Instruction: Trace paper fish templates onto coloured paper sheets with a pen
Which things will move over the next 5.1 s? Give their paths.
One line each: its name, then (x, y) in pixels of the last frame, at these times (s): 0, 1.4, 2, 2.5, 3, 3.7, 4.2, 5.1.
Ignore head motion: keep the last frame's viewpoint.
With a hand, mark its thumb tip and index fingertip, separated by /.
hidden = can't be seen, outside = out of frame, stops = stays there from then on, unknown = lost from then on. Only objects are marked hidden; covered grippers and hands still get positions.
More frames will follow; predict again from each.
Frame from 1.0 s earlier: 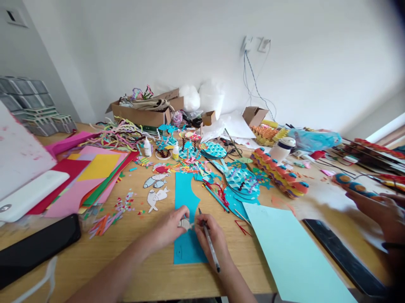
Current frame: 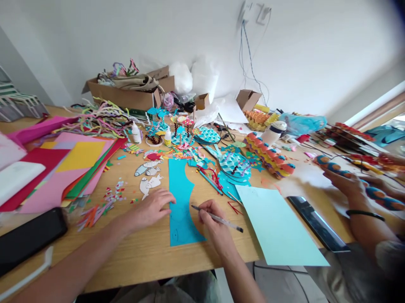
clear pen with black ends: (217, 219) (196, 226) (198, 227) (200, 226) (196, 225) (200, 227) (196, 224) (199, 225)
left hand: (170, 210)/(175, 206) (170, 220)/(176, 210) stops
right hand: (200, 210)/(200, 211) (183, 219)/(179, 220) (186, 221)/(184, 225) (187, 223)/(185, 226) (183, 218)/(180, 220) (188, 224)/(185, 227) (184, 218)/(180, 219) (187, 222)/(184, 225)

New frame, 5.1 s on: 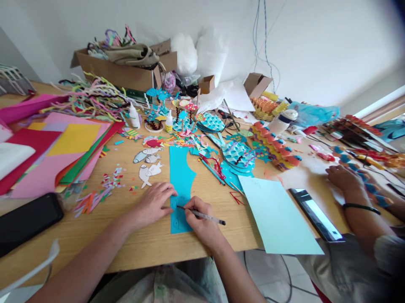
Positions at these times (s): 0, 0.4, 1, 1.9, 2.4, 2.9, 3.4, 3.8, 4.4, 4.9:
clear pen with black ends: (201, 215) (199, 215) (199, 215) (198, 215) (199, 216) (198, 216) (218, 222) (218, 238) (216, 235) (215, 234)
left hand: (170, 208)/(177, 198) (170, 208)/(176, 198) (170, 208)/(177, 198) (170, 209)/(176, 198) (170, 209)/(177, 198) (170, 209)/(177, 198) (171, 208)/(177, 198) (160, 201)/(164, 196) (150, 221)/(156, 205) (160, 221)/(165, 202)
right hand: (188, 211)/(186, 214) (186, 210)/(183, 214) (185, 211)/(182, 214) (185, 210)/(182, 213) (185, 210)/(182, 212) (185, 210)/(182, 213) (202, 208)/(199, 208) (208, 221)/(203, 218) (207, 219)/(203, 212) (207, 220)/(203, 212)

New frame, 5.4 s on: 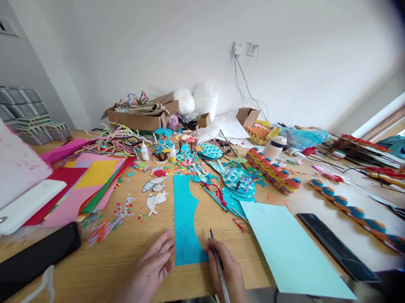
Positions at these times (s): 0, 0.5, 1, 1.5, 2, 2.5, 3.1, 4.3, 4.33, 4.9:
clear pen with black ends: (220, 268) (219, 268) (218, 265) (218, 262) (205, 248) (206, 246) (207, 248) (219, 249) (219, 249) (216, 252)
left hand: (167, 250)/(169, 231) (167, 249)/(169, 231) (168, 246)/(171, 231) (165, 246)/(169, 230) (167, 244)/(174, 231) (165, 243)/(171, 229) (180, 223)/(184, 217) (185, 217)/(183, 216) stops
right hand: (211, 251)/(206, 243) (210, 250)/(206, 244) (209, 248)/(205, 239) (208, 245)/(205, 236) (201, 238)/(199, 224) (202, 235)/(199, 223) (200, 233)/(200, 225) (209, 236)/(208, 226) (210, 236)/(208, 226) (206, 237)/(205, 229)

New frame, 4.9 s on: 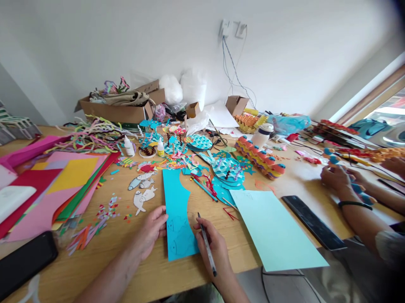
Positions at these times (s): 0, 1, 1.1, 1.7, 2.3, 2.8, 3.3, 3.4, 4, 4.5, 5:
clear pen with black ends: (207, 244) (203, 246) (203, 247) (202, 247) (202, 245) (213, 248) (216, 259) (215, 259) (206, 271) (198, 275) (197, 275)
left hand: (174, 214)/(175, 210) (171, 221)/(169, 208) (171, 222)/(169, 209) (170, 227)/(169, 213) (171, 231)/(170, 217) (170, 232)/(171, 220) (163, 234)/(173, 223) (161, 234)/(172, 225) (169, 253)/(180, 252) (168, 255)/(179, 252) (167, 256)/(179, 252)
right hand: (197, 230)/(196, 222) (196, 231)/(193, 223) (196, 231)/(193, 224) (196, 233)/(191, 224) (197, 232)/(191, 224) (205, 232)/(200, 225) (202, 242)/(196, 237) (202, 241)/(197, 237) (192, 256)/(188, 256) (188, 258)/(182, 256) (188, 258)/(182, 257)

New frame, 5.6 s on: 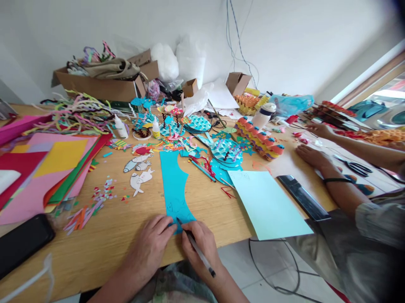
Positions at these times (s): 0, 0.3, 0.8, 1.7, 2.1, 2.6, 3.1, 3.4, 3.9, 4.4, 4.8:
clear pen with black ends: (196, 247) (197, 247) (197, 248) (217, 243) (211, 249) stops
right hand: (186, 233)/(181, 232) (187, 232)/(182, 231) (189, 232)/(184, 231) (201, 230)/(198, 231) (195, 236)/(191, 238) stops

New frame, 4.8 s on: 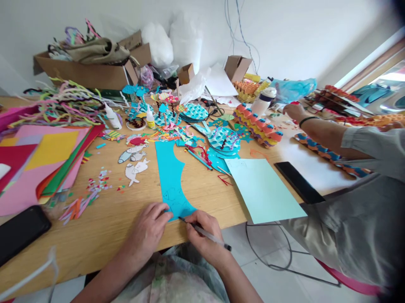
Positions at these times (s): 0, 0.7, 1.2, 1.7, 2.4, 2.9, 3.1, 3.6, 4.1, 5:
clear pen with black ends: (205, 233) (206, 235) (208, 235) (204, 235) (205, 236) (206, 236) (206, 236) (205, 237) (210, 230) (201, 214)
right hand: (191, 225)/(186, 227) (192, 224)/(188, 227) (192, 224)/(189, 227) (190, 225)/(185, 228) (192, 226)/(187, 229) (192, 225)/(188, 228) (193, 225)/(188, 228) (191, 225)/(187, 229) (193, 219)/(191, 223) (186, 206)/(185, 210)

